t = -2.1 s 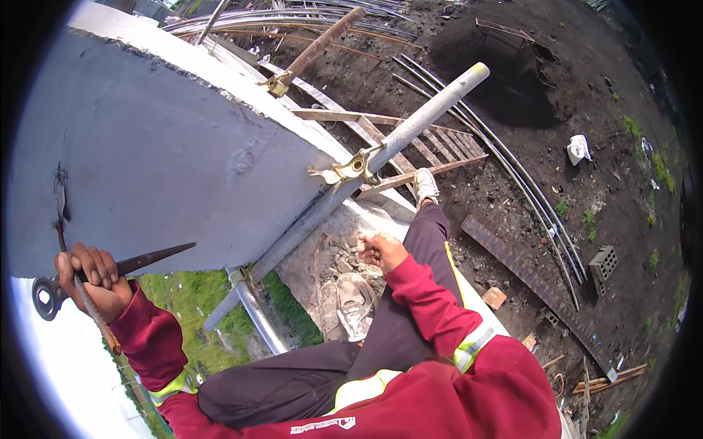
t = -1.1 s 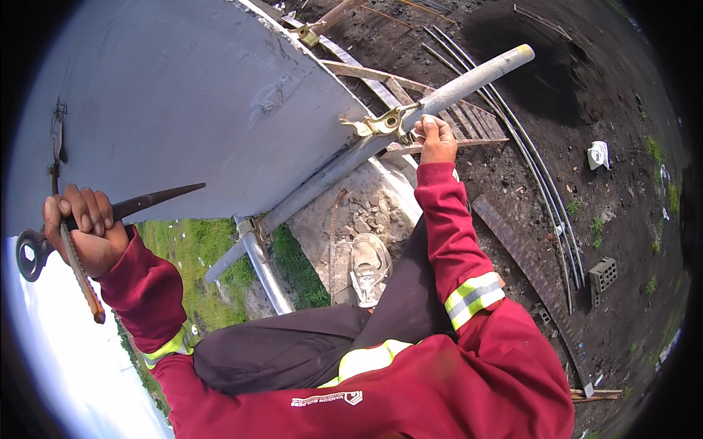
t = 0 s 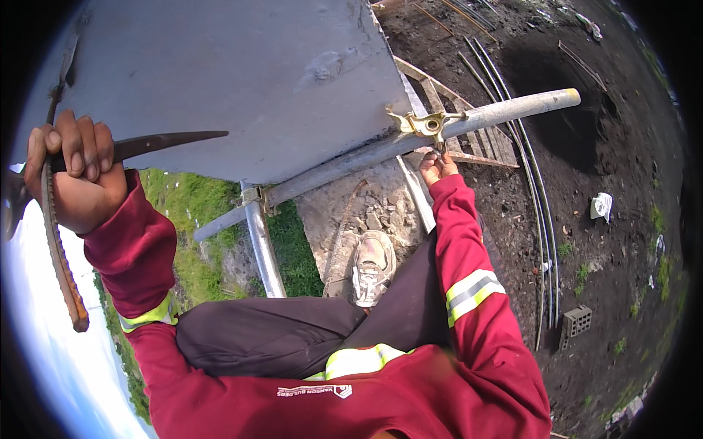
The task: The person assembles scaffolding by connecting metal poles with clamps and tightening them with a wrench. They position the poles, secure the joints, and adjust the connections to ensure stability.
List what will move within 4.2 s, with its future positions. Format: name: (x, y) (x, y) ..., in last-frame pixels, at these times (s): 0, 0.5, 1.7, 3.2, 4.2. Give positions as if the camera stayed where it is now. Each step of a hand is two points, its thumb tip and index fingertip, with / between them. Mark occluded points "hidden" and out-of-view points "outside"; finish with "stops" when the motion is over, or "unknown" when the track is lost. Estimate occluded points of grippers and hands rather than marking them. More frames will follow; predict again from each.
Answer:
ratchet wrench with pointed handle: (115, 151) (118, 151) (118, 145) (111, 171) (118, 164)
left hand: (39, 141)/(54, 150) (41, 141)/(55, 150) (38, 156)/(50, 146) (45, 127)/(63, 134) (51, 125)/(62, 140)

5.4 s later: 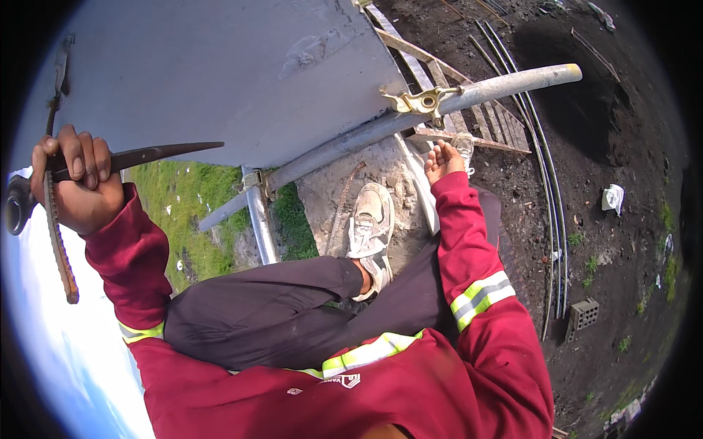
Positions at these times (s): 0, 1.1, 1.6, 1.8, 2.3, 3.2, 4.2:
ratchet wrench with pointed handle: (112, 162) (110, 179) stops
left hand: (40, 150)/(54, 147) (42, 152)/(57, 133) stops
right hand: (447, 144)/(440, 142) (451, 121)/(438, 122) (452, 121)/(436, 123) (451, 121)/(436, 123) (450, 122)/(436, 124) (452, 127)/(437, 128) (416, 120)/(414, 124)

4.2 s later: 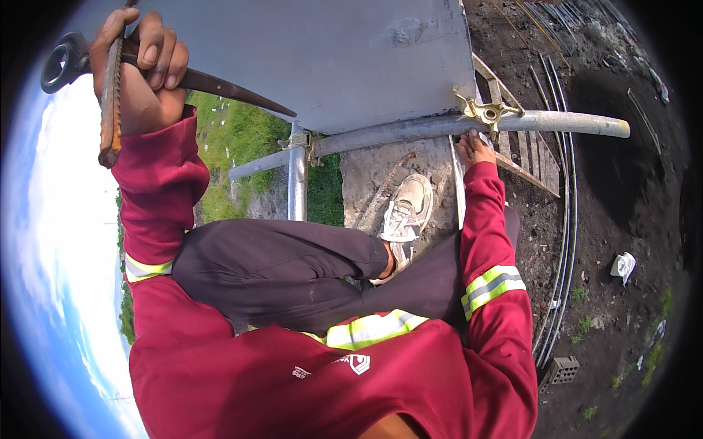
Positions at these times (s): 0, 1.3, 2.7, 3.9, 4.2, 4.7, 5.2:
ratchet wrench with pointed handle: (181, 77) (200, 57) (205, 63) (285, 190) (285, 189) (292, 190) (301, 184)
left hand: (117, 22)/(139, 10) (127, 10)/(143, 13) (119, 4)/(141, 7) (299, 185)/(303, 195) (296, 186)/(302, 197) (300, 184)/(314, 196) (309, 184)/(320, 197)
right hand: (472, 129)/(468, 133) (515, 161)/(509, 158) (498, 159)/(493, 158) (520, 126)/(513, 122) (520, 126)/(513, 123) (523, 124)/(518, 128) (527, 115)/(520, 121)

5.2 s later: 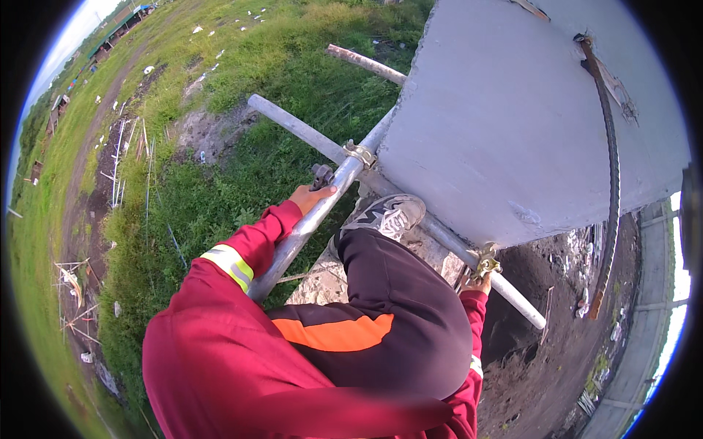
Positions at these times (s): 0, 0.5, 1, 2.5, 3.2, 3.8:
ratchet wrench with pointed handle: (319, 181) (323, 185) (327, 188) (325, 214) (294, 234) (336, 199)
long rusty scaffold pole: hidden hidden hidden hidden (511, 269) (482, 267)
left hand: (331, 191)/(320, 203) (338, 192)/(329, 202) (343, 193)/(335, 200) (348, 219)/(349, 206) (312, 238)/(310, 227) (332, 214)/(333, 207)
right hand: (492, 272)/(483, 269) (507, 289)/(497, 289) (502, 285)/(497, 287) (492, 308)/(488, 311) (491, 289)/(482, 287) (472, 287)/(477, 284)

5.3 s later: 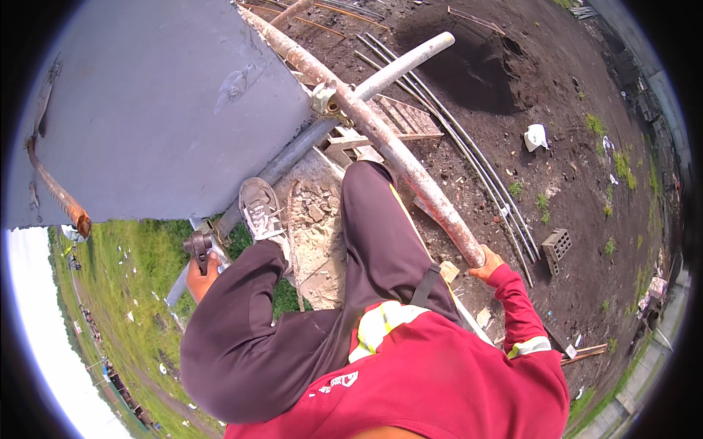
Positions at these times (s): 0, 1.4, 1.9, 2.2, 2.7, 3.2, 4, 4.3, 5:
ratchet wrench with pointed handle: (202, 261) (218, 228) (223, 221) (236, 209) (253, 204) (257, 212) (266, 229) (282, 236) (279, 238)
long rusty scaffold pole: (368, 121) (354, 122) (353, 120) (342, 108) (339, 105) (343, 111) (447, 206) (447, 206) (355, 124)
left hand: (213, 253)/(210, 255) (228, 229)/(225, 214) (228, 225)/(234, 211) (238, 216)/(240, 208) (258, 212)/(267, 196) (261, 219)/(265, 201) (266, 238)/(278, 228) (287, 243)/(293, 228) (284, 244)/(291, 228)
right hand: (470, 271)/(476, 247) (429, 222)/(430, 182) (368, 127)/(374, 120) (340, 124)/(349, 110) (346, 144)/(348, 106) (346, 147)/(352, 109) (574, 299)/(578, 265) (499, 247)/(499, 213) (380, 137)/(380, 135)

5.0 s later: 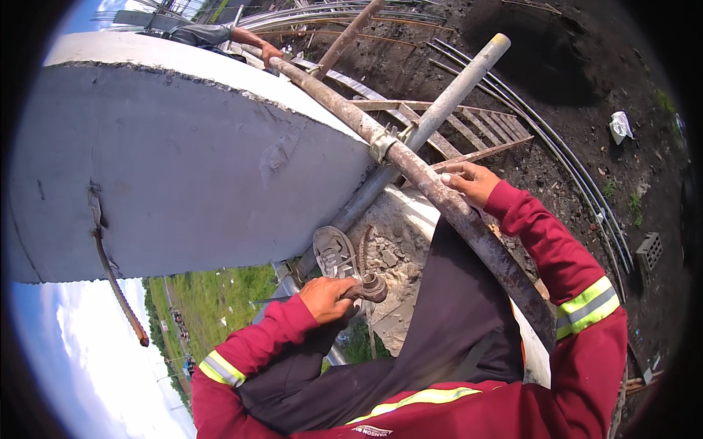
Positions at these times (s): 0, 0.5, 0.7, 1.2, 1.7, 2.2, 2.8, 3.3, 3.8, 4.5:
ratchet wrench with pointed handle: (343, 292) (376, 139) (375, 130) (386, 118) (390, 109) (397, 107) (360, 161) (375, 167) (378, 148) (383, 129)
long rusty scaffold pole: (415, 170) (401, 158) stops
brass scaffold clamp: (386, 145) (400, 137) (399, 136) (397, 127) (400, 129) (408, 126) (387, 138) (391, 139) (394, 133) (394, 127)
left hand: (347, 298)/(355, 282) (379, 146)/(375, 139) (383, 133)/(378, 132) (389, 133)/(383, 130) (391, 128)/(386, 121) (396, 125)/(388, 120) (368, 165)/(368, 166) (385, 166)/(383, 162) (385, 147)/(381, 146) (390, 135)/(385, 134)
right hand: (444, 181)/(449, 173) (415, 127)/(415, 133) (411, 122)/(414, 114) (399, 124)/(404, 113) (397, 119)/(404, 113) (405, 113)/(415, 107) (392, 123)/(404, 118) (396, 127)/(408, 120) (395, 130)/(402, 122) (395, 126)/(396, 118)

